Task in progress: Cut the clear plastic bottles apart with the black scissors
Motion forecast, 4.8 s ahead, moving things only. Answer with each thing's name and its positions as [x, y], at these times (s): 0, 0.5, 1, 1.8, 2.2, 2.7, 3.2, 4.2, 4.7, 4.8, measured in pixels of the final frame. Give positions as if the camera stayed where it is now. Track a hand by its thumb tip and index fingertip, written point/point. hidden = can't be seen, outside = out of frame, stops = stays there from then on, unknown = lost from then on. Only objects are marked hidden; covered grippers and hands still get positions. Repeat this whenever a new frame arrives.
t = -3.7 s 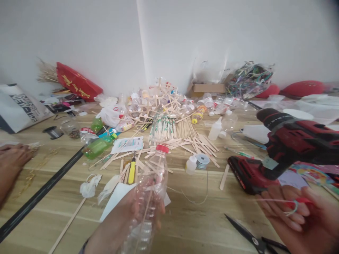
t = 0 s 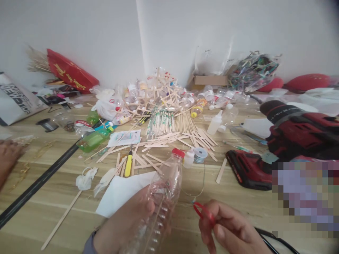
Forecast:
clear plastic bottle with red cap and stick propeller: [161, 207] [150, 201] [145, 198] [155, 205] [140, 199] [157, 208] [155, 205] [164, 212] [144, 197] [144, 197]
red plastic pull ring on a string: [202, 212] [224, 201] [273, 187] [213, 205] [284, 182] [208, 204] [208, 202] [192, 206] [271, 189] [280, 184]
left hand: [159, 199]/[173, 188] [147, 187]/[160, 179] [140, 182]/[156, 184] [150, 194]/[167, 184] [139, 178]/[153, 182] [154, 194]/[168, 186] [150, 193]/[166, 184] [161, 206]/[177, 192] [140, 179]/[154, 187] [141, 179]/[156, 187]
right hand: [211, 227]/[204, 231] [234, 195]/[235, 218] [279, 188]/[278, 210] [222, 199]/[220, 217] [287, 176]/[290, 201] [221, 202]/[216, 222] [221, 197]/[215, 213] [211, 223]/[195, 221] [272, 177]/[277, 208] [282, 174]/[283, 205]

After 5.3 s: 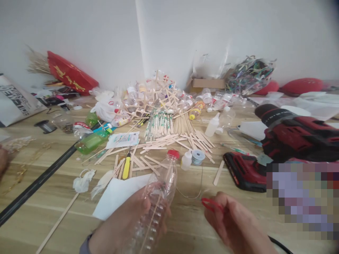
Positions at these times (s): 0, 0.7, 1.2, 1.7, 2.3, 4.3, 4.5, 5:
clear plastic bottle with red cap and stick propeller: [156, 209] [148, 204] [151, 207] [159, 211] [145, 201] [152, 206] [147, 201] [145, 201]
red plastic pull ring on a string: [211, 205] [243, 200] [222, 196] [207, 205] [259, 183] [211, 197] [238, 192] [239, 186]
left hand: [153, 197]/[168, 191] [143, 193]/[160, 188] [146, 195]/[162, 187] [154, 208]/[172, 193] [140, 185]/[155, 190] [149, 194]/[165, 187] [142, 184]/[157, 185] [142, 185]/[157, 188]
right hand: [229, 197]/[218, 223] [246, 184]/[253, 214] [242, 187]/[229, 208] [222, 197]/[214, 213] [266, 175]/[267, 204] [226, 189]/[228, 214] [243, 179]/[252, 207] [246, 181]/[243, 205]

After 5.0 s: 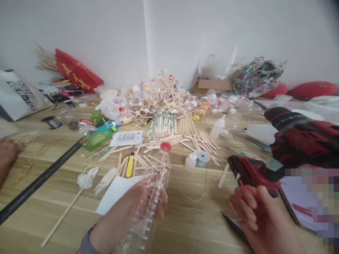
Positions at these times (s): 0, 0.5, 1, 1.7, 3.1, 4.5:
clear plastic bottle with red cap and stick propeller: [150, 200] [162, 210] [145, 198] [165, 213] [163, 210] [162, 209]
red plastic pull ring on a string: [247, 190] [268, 192] [289, 194] [197, 202] [205, 207] [190, 205]
left hand: [147, 184]/[162, 188] [159, 201]/[175, 191] [144, 179]/[157, 183] [161, 201]/[178, 193] [161, 206]/[177, 192] [159, 216]/[179, 199]

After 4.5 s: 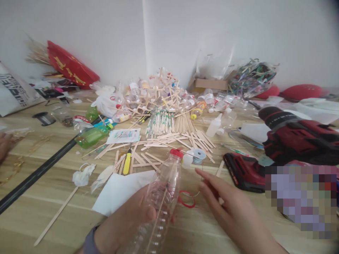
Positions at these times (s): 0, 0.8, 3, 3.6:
clear plastic bottle with red cap and stick propeller: [159, 205] [134, 192] [147, 190] hidden
red plastic pull ring on a string: [186, 200] [245, 183] hidden hidden
left hand: [156, 211]/[175, 195] [136, 176]/[148, 173] [142, 221]/[151, 167] unknown
right hand: [197, 182]/[191, 168] [244, 184]/[235, 189] [228, 191]/[205, 204] [217, 185]/[201, 202]

